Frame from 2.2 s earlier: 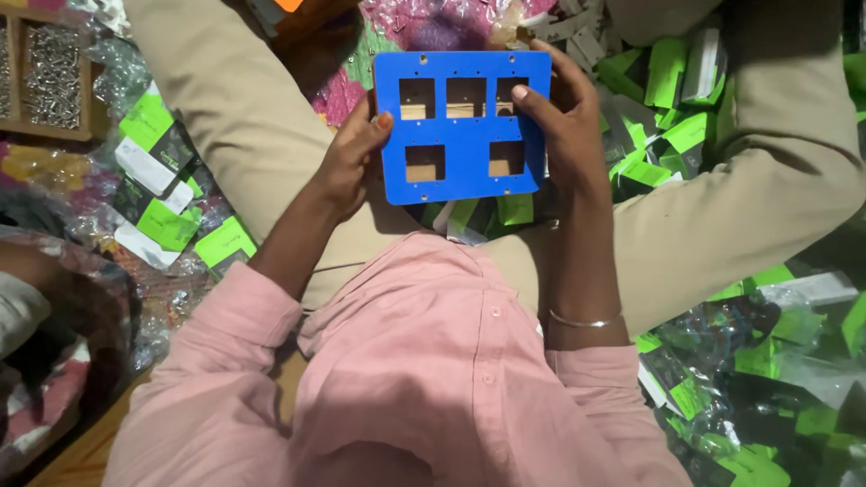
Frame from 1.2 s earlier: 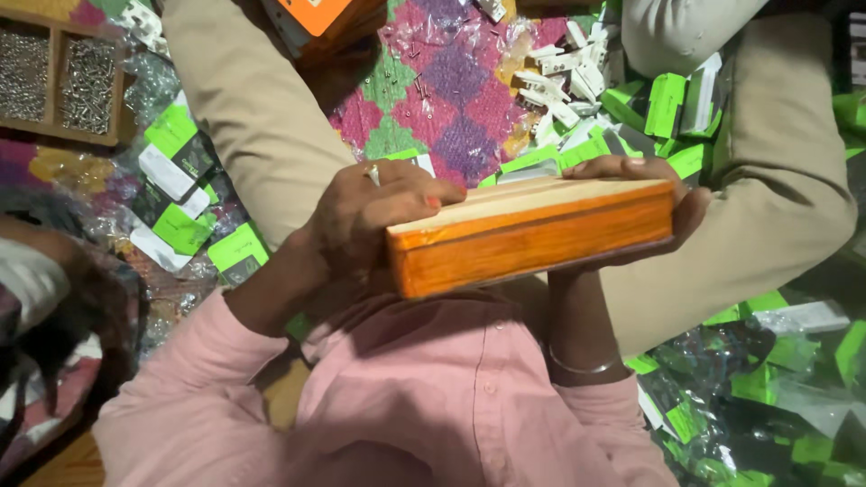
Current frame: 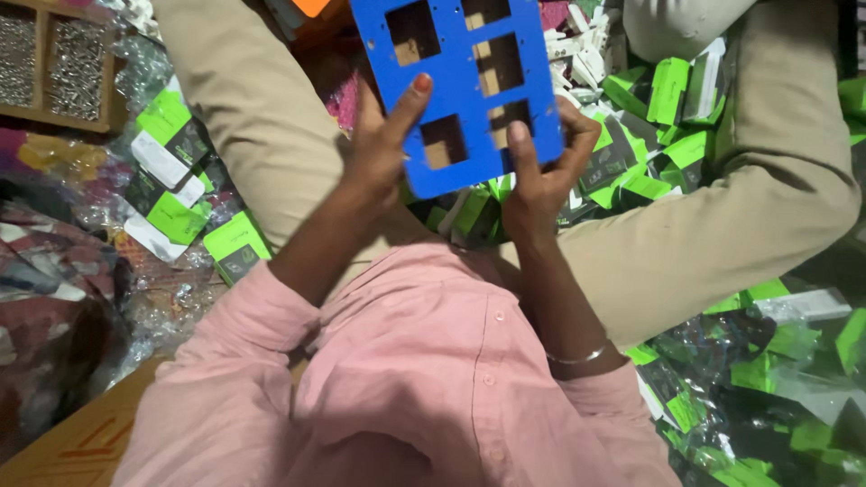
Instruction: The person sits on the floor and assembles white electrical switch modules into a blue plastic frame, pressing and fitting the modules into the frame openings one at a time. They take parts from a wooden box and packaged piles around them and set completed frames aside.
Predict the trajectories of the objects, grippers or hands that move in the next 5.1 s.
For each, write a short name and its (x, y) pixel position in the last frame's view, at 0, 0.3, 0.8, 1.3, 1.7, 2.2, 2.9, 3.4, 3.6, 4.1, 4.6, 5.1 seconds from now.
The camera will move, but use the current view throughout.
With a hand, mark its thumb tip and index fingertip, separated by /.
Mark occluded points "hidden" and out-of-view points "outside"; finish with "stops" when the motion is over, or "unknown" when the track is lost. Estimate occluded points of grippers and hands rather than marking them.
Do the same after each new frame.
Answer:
blue plastic switch frame: (460, 84) (440, 173) (408, 207) (430, 201) (432, 196) (430, 194) (429, 195) (429, 194) (427, 194) (447, 195) (647, 126) (628, 141)
shallow wooden box: (460, 89) (439, 166) (410, 209) (431, 203) (433, 199) (431, 196) (430, 197) (430, 196) (428, 195) (429, 199) (419, 165) hidden
left hand: (420, 83)/(399, 50) (437, 167)/(467, 91) (388, 110)/(436, 135) (381, 107)/(440, 142) (386, 108)/(444, 138) (381, 105)/(442, 135) (377, 104)/(440, 136) (377, 101)/(441, 136) (375, 98)/(437, 135) (402, 157)/(432, 141) (383, 133)/(403, 114) unknown
right hand: (532, 125)/(552, 113) (539, 126)/(542, 84) (457, 156)/(460, 126) (473, 155)/(471, 146) (475, 152)/(477, 126) (475, 149)/(476, 125) (493, 129)/(472, 124) (475, 149)/(474, 124) (462, 163)/(469, 122) (484, 152)/(482, 140) (683, 115)/(671, 106) (666, 125)/(650, 132)

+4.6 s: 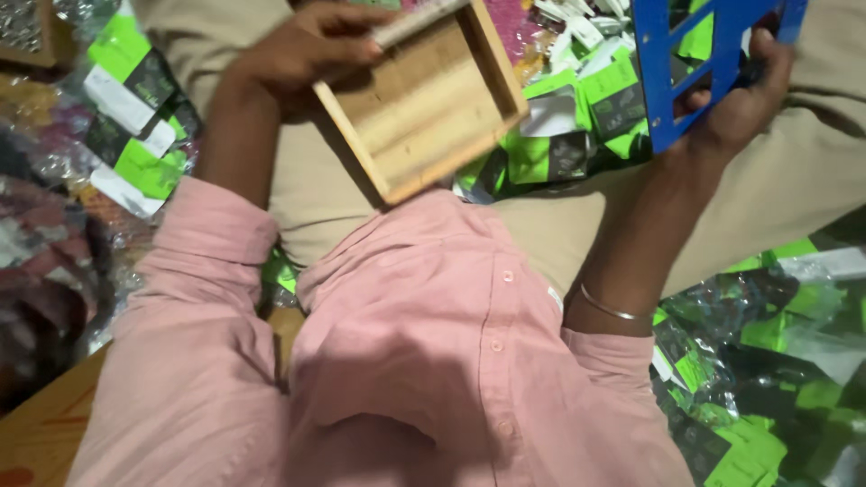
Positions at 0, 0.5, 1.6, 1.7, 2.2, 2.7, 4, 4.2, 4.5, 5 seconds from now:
blue plastic switch frame: (710, 47) (683, 67) (519, 76) (469, 88) (385, 36) (393, 26) (485, 41) (495, 38) (518, 36) (520, 35)
shallow wooden box: (421, 101) hidden (483, 116) stops
white switch module: hidden hidden hidden hidden hidden hidden (487, 58) (483, 50) (483, 32) (477, 21)
right hand: (764, 29)/(747, 17) (738, 44)/(714, 54) (594, 56)/(604, 40) (536, 61)/(552, 40) (502, 139)/(530, 127) (523, 1)/outside (474, 69)/(491, 44) (470, 64)/(494, 42) (464, 44)/(496, 22) (476, 36)/(491, 8)

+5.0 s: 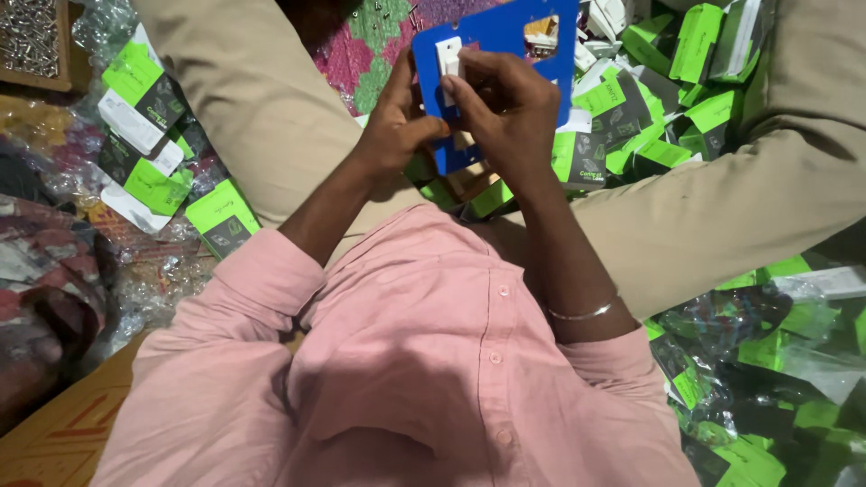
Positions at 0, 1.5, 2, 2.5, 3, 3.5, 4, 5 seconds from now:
blue plastic switch frame: (492, 78) (204, 5) (335, 73) (391, 79) (494, 114) (509, 112) (512, 117) (514, 128)
white switch module: (451, 69) outside (249, 79) (320, 78) (451, 103) (472, 109) (481, 115) (483, 123)
left hand: (442, 127)/(431, 32) (121, 37)/outside (265, 101)/(253, 55) (338, 102)/(324, 60) (453, 137)/(453, 95) (471, 141)/(470, 97) (477, 149)/(478, 92) (476, 155)/(485, 90)
right hand: (449, 82)/(462, 58) (464, 11)/(470, 2) unknown

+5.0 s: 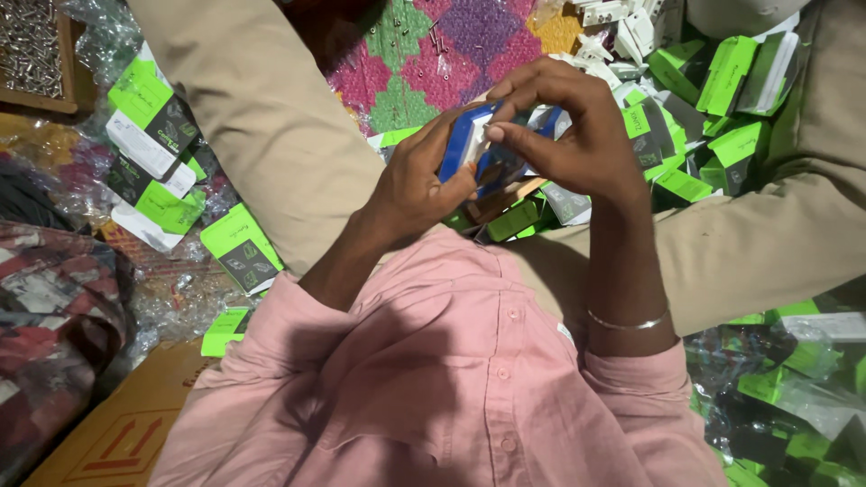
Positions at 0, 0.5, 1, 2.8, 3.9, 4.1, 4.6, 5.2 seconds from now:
blue plastic switch frame: (503, 146) (504, 149) (503, 157) (471, 146) (483, 131) (482, 133) (470, 128) (488, 130)
white switch module: (475, 142) (476, 145) (475, 128) (430, 125) (442, 103) (443, 103) (431, 95) (448, 99)
left hand: (468, 169)/(478, 110) (467, 171)/(483, 102) (463, 155)/(464, 90) (430, 150)/(415, 99) (439, 126)/(426, 75) (441, 124)/(430, 72) (430, 119)/(416, 69) (445, 120)/(431, 67)
right hand: (491, 139)/(501, 120) (486, 140)/(507, 101) (486, 115)/(498, 91) outside (549, 190)/(530, 179) (555, 129)/(527, 97) (581, 40)/(569, 22) (505, 124)/(503, 107)

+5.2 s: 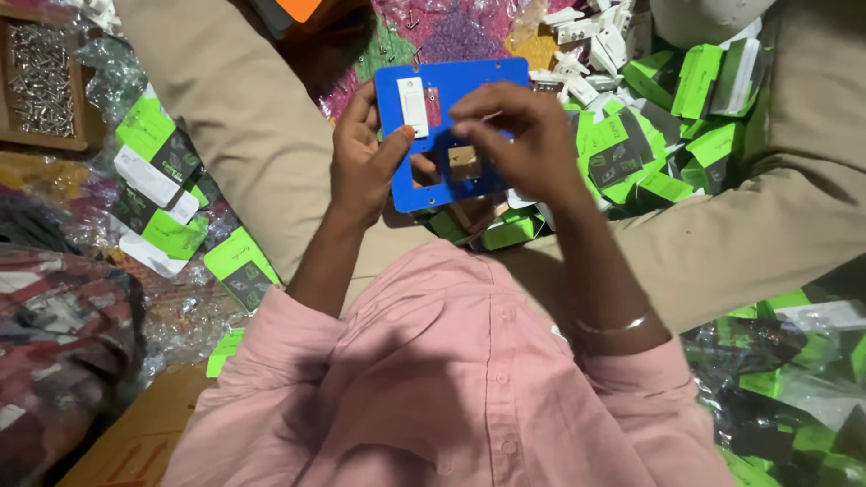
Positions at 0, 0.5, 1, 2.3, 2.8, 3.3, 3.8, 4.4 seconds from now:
blue plastic switch frame: (453, 134) (471, 135) (473, 130) (475, 135) (482, 139) (485, 144) (487, 152) (486, 155)
white switch module: (413, 107) (433, 111) (436, 110) (451, 124) (458, 129) (461, 129) stops
small metal screw: (453, 119) (439, 141) (442, 139) (451, 155) (454, 160) (457, 160) stops
left hand: (411, 126)/(395, 78) (428, 141)/(410, 78) (433, 145)/(415, 76) (442, 159)/(435, 87) (441, 165)/(439, 95) (446, 164)/(444, 93) (447, 168)/(452, 101) (448, 161)/(453, 98)
right hand: (466, 125)/(463, 110) (453, 150)/(452, 139) (454, 153)/(451, 142) (460, 164)/(460, 151) (464, 167)/(465, 158) (469, 172)/(470, 161) (469, 171)/(484, 144) (464, 169)/(476, 151)

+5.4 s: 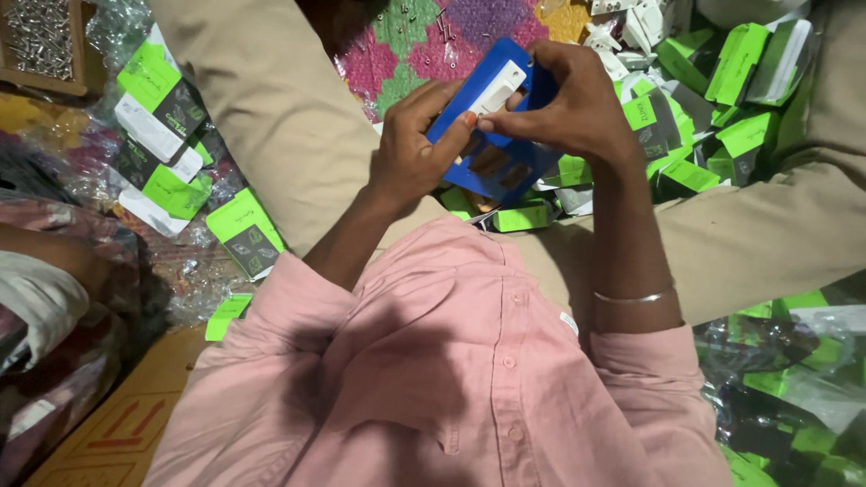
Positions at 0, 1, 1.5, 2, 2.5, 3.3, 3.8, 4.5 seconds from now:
blue plastic switch frame: (503, 122) (498, 115) (496, 102) (491, 101) (489, 84) (554, 116) (570, 123) (578, 122)
white switch module: (497, 92) (490, 83) (487, 77) (482, 83) (482, 78) (591, 193) (606, 198) (613, 225)
small metal screw: (480, 119) (476, 113) (476, 106) (474, 116) (475, 110) (548, 199) (566, 205) (572, 232)
left hand: (469, 115)/(472, 87) (467, 111)/(469, 86) (463, 103)/(464, 77) (463, 117)/(461, 86) (460, 117)/(456, 81) (543, 239)/(539, 227) (564, 240)/(554, 231) (552, 255)/(536, 248)
right hand: (489, 126)/(519, 92) (489, 119)/(522, 68) (483, 107)/(490, 103) (485, 116)/(489, 112) (478, 118)/(480, 114) (573, 216)/(583, 182) (580, 230)/(569, 194) (549, 286)/(565, 251)

